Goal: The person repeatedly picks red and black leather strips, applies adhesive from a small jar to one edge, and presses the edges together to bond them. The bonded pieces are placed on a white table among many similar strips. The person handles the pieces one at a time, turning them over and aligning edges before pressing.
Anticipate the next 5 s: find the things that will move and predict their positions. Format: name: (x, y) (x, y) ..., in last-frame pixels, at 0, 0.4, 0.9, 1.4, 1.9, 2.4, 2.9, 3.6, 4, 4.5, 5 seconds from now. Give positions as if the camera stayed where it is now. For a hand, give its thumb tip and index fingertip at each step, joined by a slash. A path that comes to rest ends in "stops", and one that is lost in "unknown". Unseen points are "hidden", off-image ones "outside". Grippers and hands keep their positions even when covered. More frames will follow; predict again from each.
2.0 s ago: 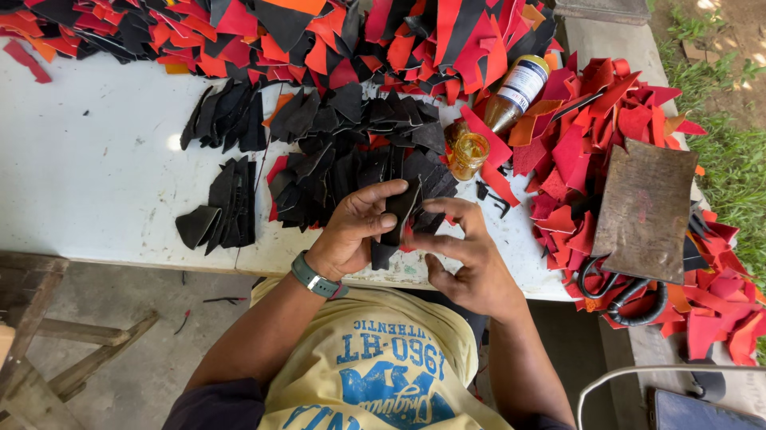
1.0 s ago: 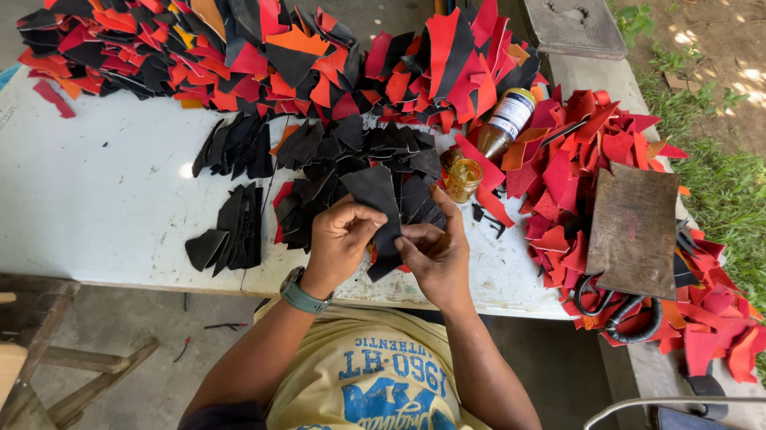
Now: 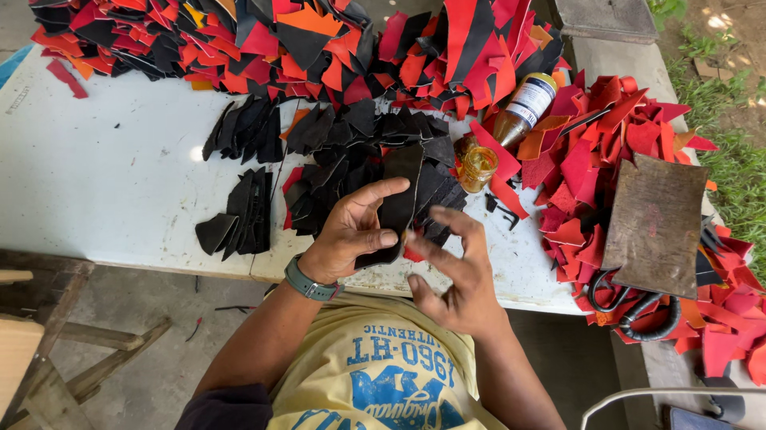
black leather strip: (396, 203) (397, 209) (398, 213) (388, 195) (334, 193) (217, 131) (174, 113) (206, 129) hidden hidden hidden
left hand: (393, 239)/(403, 184) (400, 251)/(405, 176) (396, 255)/(401, 176) (404, 247)/(401, 181) (321, 222)/(292, 178) (192, 175)/(203, 172) (152, 125)/(170, 122) (195, 145)/(214, 127) (209, 152)/(211, 138) (364, 196)/(366, 170) (514, 197)/(529, 179)
right hand: (414, 283)/(413, 243) (415, 294)/(413, 243) (417, 312)/(413, 276) (399, 271)/(433, 212) (404, 217)/(401, 179) (229, 93)/(205, 17) (171, 79)/(140, 28) (265, 146)/(259, 94) (424, 235)/(442, 198) (642, 240)/(732, 212) (568, 168)/(666, 125)

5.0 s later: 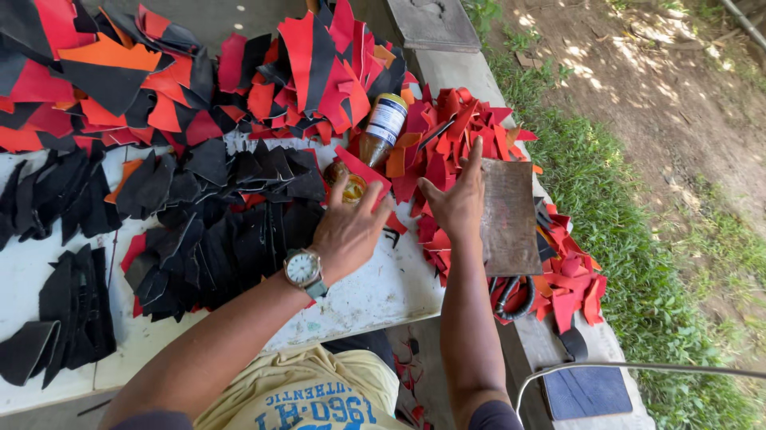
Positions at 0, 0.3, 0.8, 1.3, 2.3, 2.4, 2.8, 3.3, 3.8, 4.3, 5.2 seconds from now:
long tapered orange-red leather strip: hidden hidden hidden hidden (281, 255) (273, 267) (263, 279) (250, 301) (248, 298) (249, 296) (266, 328)
wide crimson leather strip: hidden hidden (400, 236) (364, 259) stops
left hand: (374, 222)/(385, 202) (365, 210)/(367, 204) (371, 246)/(373, 228) (350, 313)/(351, 295) (280, 262)/(286, 244) (260, 262)/(278, 249) (241, 268)/(262, 267) (249, 302)/(226, 246) (242, 290)/(233, 252) (238, 284)/(241, 255) (269, 306)/(282, 259)
right hand: (419, 183)/(484, 138) (421, 178)/(455, 128) (421, 237)/(469, 188) (389, 231)/(413, 185) (355, 235)/(346, 196) (357, 233)/(343, 193) (352, 214)/(348, 191) (353, 225)/(346, 186) (368, 229)/(358, 195) (368, 229)/(356, 195) (319, 321)/(304, 266)

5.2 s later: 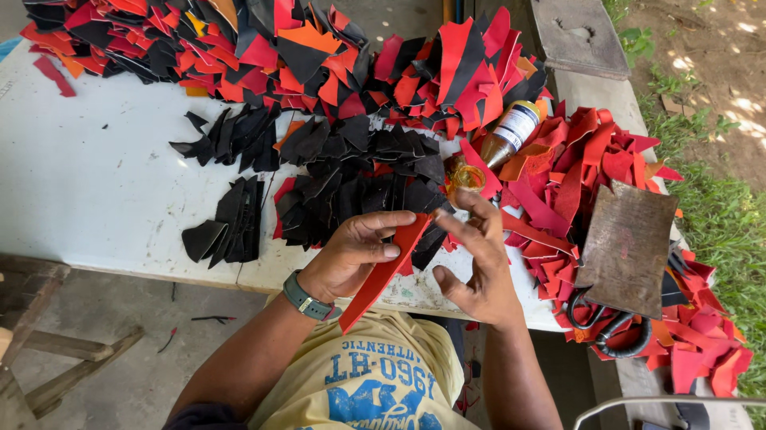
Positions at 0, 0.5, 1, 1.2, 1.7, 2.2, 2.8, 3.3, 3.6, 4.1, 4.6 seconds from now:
long tapered orange-red leather strip: (385, 270) (383, 266) (380, 266) (379, 258) (359, 281) (390, 230) (385, 212) (370, 194) (386, 218) (387, 236) (388, 250)
left hand: (394, 251)/(412, 216) (394, 244)/(412, 209) (392, 243)/(411, 213) (387, 238)/(400, 207) (362, 273)/(372, 251) (386, 251)/(394, 197) (386, 240)/(382, 176) (372, 225)/(365, 163) (375, 243)/(388, 183) (375, 256)/(393, 198) (373, 271)/(399, 212)
right hand: (437, 274)/(438, 220) (426, 281)/(425, 231) (427, 268)/(430, 221) (431, 278)/(427, 249) (470, 205)/(470, 183) (427, 279)/(427, 217) (409, 295)/(402, 232) (406, 307)/(399, 273) (401, 305)/(395, 266) (413, 282)/(395, 257) (427, 244)/(415, 214)

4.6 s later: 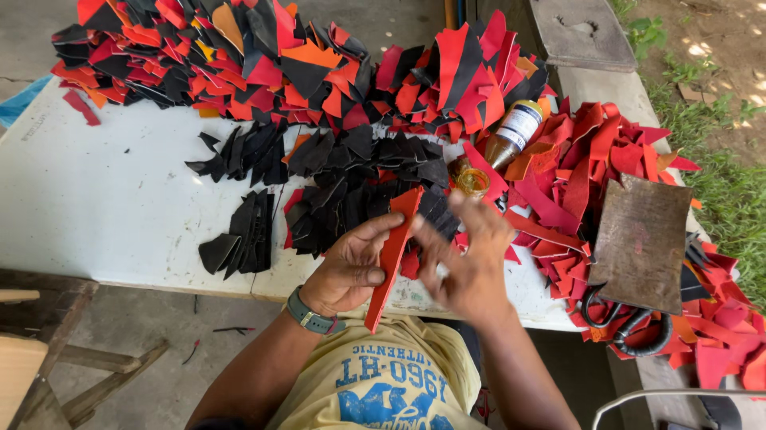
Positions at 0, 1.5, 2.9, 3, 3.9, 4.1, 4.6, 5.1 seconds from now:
long tapered orange-red leather strip: (393, 254) (181, 157) (141, 150) (141, 146) (177, 155) (158, 155) (197, 150) (201, 160)
left hand: (378, 275)/(402, 217) (154, 156)/(132, 140) (127, 149)/(114, 161) (120, 148)/(109, 162) (164, 177)/(164, 167) (134, 162)/(129, 160) (200, 173)/(196, 162) (206, 174)/(191, 160)
right hand: (431, 248)/(416, 218) (430, 304)/(435, 270) (432, 287)/(435, 257) (436, 286)/(439, 256) (438, 283)/(441, 252) (437, 283)/(438, 254) (439, 284)/(442, 255) (574, 233)/(609, 198)

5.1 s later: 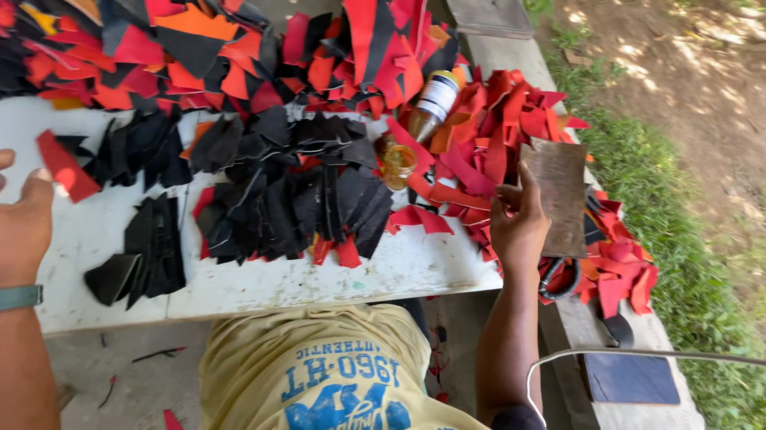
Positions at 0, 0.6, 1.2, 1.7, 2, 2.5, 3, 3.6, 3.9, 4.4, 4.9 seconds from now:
wide crimson leather strip: (419, 219) (419, 219) (419, 219) (419, 219) (419, 219) (414, 208) (400, 237) (397, 237) (417, 235) (375, 231) (293, 248)
left hand: (76, 182)/(49, 166) (41, 186)/outside (48, 173)/(26, 151) (85, 195)/(77, 190) (116, 189)/(100, 181) (409, 214)/(387, 172) (376, 256)/(379, 227) (388, 268)/(408, 227) (400, 262)/(416, 231) (354, 221)/(334, 185) (295, 251)/(295, 219)
right hand: (498, 199)/(523, 164) (457, 197)/(487, 154) (503, 181)/(533, 143) (478, 184)/(503, 134) (434, 227)/(457, 168) (439, 222)/(486, 176) (419, 211)/(434, 163) (432, 209)/(438, 169) (442, 233)/(459, 183) (426, 242)/(447, 183) (424, 180)/(394, 158)

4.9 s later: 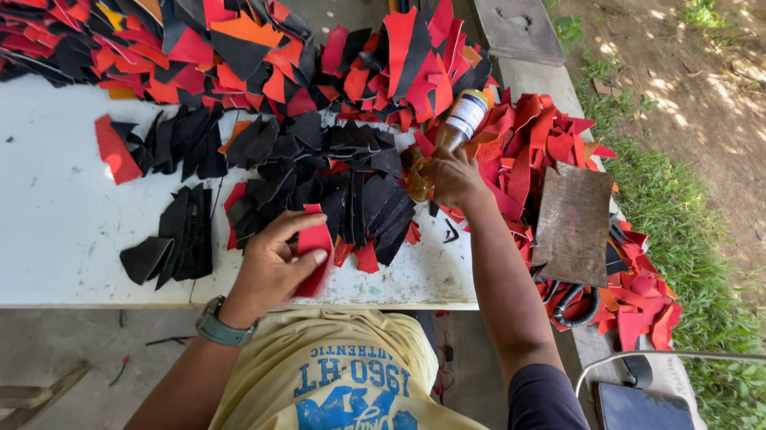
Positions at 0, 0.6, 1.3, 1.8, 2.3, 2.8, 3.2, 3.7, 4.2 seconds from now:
wide crimson leather strip: (315, 251) (337, 254) (343, 261) (342, 267) (343, 264) (348, 243) (331, 249) (354, 242) (357, 232)
left hand: (319, 253)/(323, 223) (345, 250)/(352, 217) (357, 257)/(368, 224) (356, 260)/(366, 227) (357, 254)/(365, 223) (351, 247)/(353, 221) (337, 256)/(335, 231) (361, 258)/(354, 231) (367, 253)/(360, 218)
right hand: (448, 196)/(419, 172) (437, 251)/(427, 212) (409, 267)/(390, 237) (408, 261)/(388, 233) (403, 274)/(384, 245) (440, 219)/(433, 182) (442, 201)/(422, 174) (430, 259)/(419, 211) (401, 280)/(382, 241)

